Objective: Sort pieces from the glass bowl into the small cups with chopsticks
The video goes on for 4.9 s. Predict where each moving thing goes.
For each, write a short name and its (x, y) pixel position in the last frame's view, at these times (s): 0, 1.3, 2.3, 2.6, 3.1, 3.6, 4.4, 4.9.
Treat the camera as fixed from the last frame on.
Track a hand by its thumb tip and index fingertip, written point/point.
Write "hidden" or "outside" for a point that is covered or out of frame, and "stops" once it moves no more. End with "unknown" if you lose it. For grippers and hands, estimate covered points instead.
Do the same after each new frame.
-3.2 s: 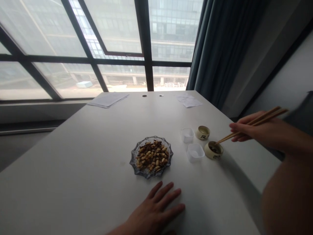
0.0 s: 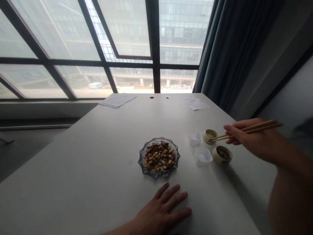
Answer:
pair of wooden chopsticks: hidden (183, 164) (185, 160) (210, 149) (181, 163) stops
left hand: (177, 234)/(190, 212) (179, 228)/(190, 213) (178, 226)/(190, 213) (178, 227)/(190, 214) (178, 226)/(190, 213) stops

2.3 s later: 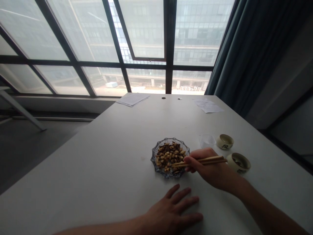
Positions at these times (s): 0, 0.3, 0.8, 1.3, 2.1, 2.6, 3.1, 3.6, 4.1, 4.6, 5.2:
pair of wooden chopsticks: (200, 163) (230, 154) (196, 165) (195, 166) (193, 166) (194, 166) (193, 165) (191, 166) (238, 154) (286, 142) (219, 148)
left hand: (188, 228)/(201, 218) (188, 230)/(201, 218) (188, 228)/(201, 217) (188, 226)/(200, 217) (188, 227)/(201, 217) (188, 226)/(200, 217) (188, 225)/(200, 217) (188, 225)/(200, 217) (187, 228)/(200, 217) (182, 219)/(199, 215) (188, 232)/(200, 217)
right hand: (183, 157)/(189, 172) (203, 148)/(203, 160) (181, 164)/(186, 175) (180, 163)/(187, 175) (178, 164)/(184, 176) (178, 165)/(184, 175) (178, 162)/(183, 175) (177, 163)/(183, 176) (211, 145)/(212, 157) (258, 136)/(263, 140) (203, 142)/(203, 152)

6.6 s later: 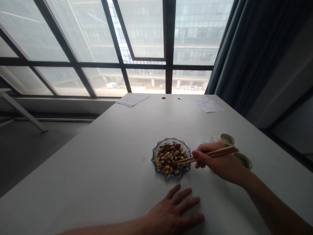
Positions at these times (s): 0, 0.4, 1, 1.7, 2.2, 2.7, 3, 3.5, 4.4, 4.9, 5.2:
pair of wooden chopsticks: (207, 156) (201, 157) (197, 160) (201, 159) (198, 163) (196, 162) (199, 161) (281, 143) (254, 145) (200, 163) (200, 163)
left hand: (189, 229)/(202, 219) (189, 230)/(202, 219) (189, 230)/(202, 219) (189, 230)/(202, 218) (189, 228)/(202, 218) (189, 228)/(202, 218) (189, 229)/(202, 218) (189, 227)/(202, 217) outside/(202, 218) (189, 230)/(202, 219) (190, 230)/(202, 219)
right hand: (190, 152)/(193, 164) (186, 154)/(188, 164) (182, 158)/(185, 167) (186, 154)/(190, 167) (183, 159)/(188, 170) (181, 160)/(185, 171) (183, 155)/(188, 169) (249, 136)/(250, 144) (225, 135)/(223, 144) (185, 160)/(190, 172) (184, 160)/(189, 172)

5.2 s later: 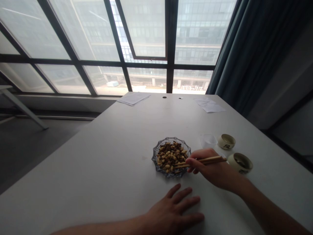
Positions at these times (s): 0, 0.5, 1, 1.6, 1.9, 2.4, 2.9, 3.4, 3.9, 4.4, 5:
pair of wooden chopsticks: (201, 163) (235, 153) (258, 146) (285, 137) (233, 156) (203, 163) (202, 160) (270, 143) (305, 140) (263, 142) (292, 133)
small dark seed: hidden hidden hidden hidden hidden hidden hidden (207, 141) (245, 151) hidden hidden
left hand: (189, 229)/(202, 218) (188, 228)/(202, 217) (187, 220)/(200, 215) (185, 222)/(202, 217) outside/(202, 217) outside/(202, 217) unknown
right hand: (185, 159)/(190, 171) (210, 144)/(210, 154) unknown

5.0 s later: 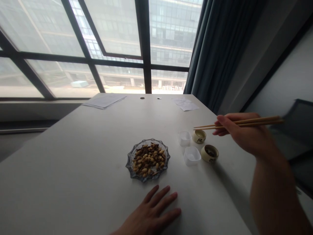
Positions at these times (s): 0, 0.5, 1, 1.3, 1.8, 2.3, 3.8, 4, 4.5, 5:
pair of wooden chopsticks: (238, 124) (180, 156) (176, 157) (180, 154) (181, 154) (176, 157) (219, 134) (241, 123) (225, 132) (196, 142)
small dark seed: hidden hidden hidden hidden hidden hidden (171, 146) (199, 132) hidden hidden
left hand: (165, 223)/(180, 212) (168, 228)/(179, 214) (168, 229)/(180, 215) (168, 230)/(180, 214) (168, 229)/(179, 214) (168, 230)/(180, 214) (168, 230)/(180, 214) (166, 231)/(180, 213) (165, 223)/(180, 213) outside/(180, 214)
right hand: (214, 117)/(215, 124) (166, 153)/(171, 164) (162, 157)/(168, 166) (166, 151)/(171, 160) (165, 153)/(170, 161) (160, 155)/(168, 164) (195, 131)/(198, 138) (227, 116)/(228, 122) (208, 131)/(214, 133) (179, 138)/(183, 146)

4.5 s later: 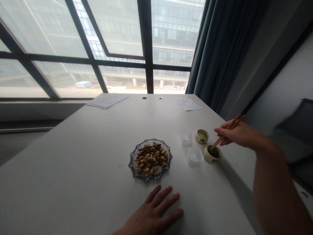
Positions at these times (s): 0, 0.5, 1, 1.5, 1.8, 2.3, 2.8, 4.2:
pair of wooden chopsticks: (228, 133) (199, 142) (180, 152) (175, 157) (178, 155) (178, 158) stops
left hand: (167, 223)/(182, 213) (168, 234)/(182, 214) outside/(182, 215) stops
right hand: (211, 131)/(217, 133) (182, 138)/(186, 146) (164, 152)/(168, 161) (161, 154)/(167, 165) (163, 152)/(169, 163) (163, 157)/(168, 166) (162, 159)/(169, 171) (163, 158)/(169, 169)

